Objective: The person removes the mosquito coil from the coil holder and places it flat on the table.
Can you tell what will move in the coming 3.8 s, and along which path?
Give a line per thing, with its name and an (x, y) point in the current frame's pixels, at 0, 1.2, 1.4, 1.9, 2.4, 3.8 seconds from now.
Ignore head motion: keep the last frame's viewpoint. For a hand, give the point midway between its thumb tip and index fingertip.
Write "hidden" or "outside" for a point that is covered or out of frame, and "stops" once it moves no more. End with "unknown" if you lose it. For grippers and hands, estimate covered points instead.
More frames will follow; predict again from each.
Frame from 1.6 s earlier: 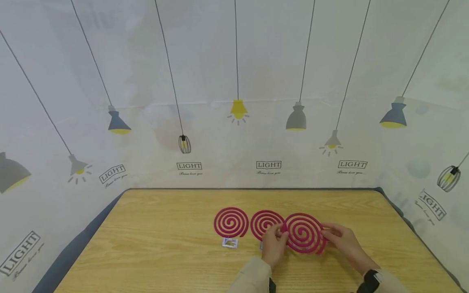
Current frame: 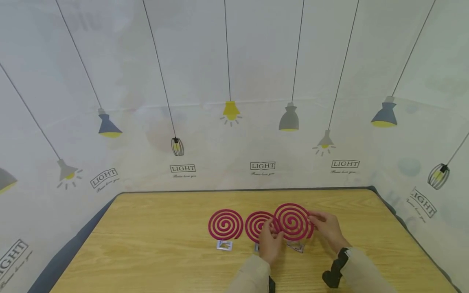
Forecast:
magenta spiral mosquito coil: (293, 221) (296, 222) (297, 223) (300, 224) (303, 226) (303, 227)
left hand: (277, 221) (279, 223) (280, 224) (285, 225) stops
right hand: (306, 211) (308, 213) (309, 215) (312, 217) (316, 219) (317, 218)

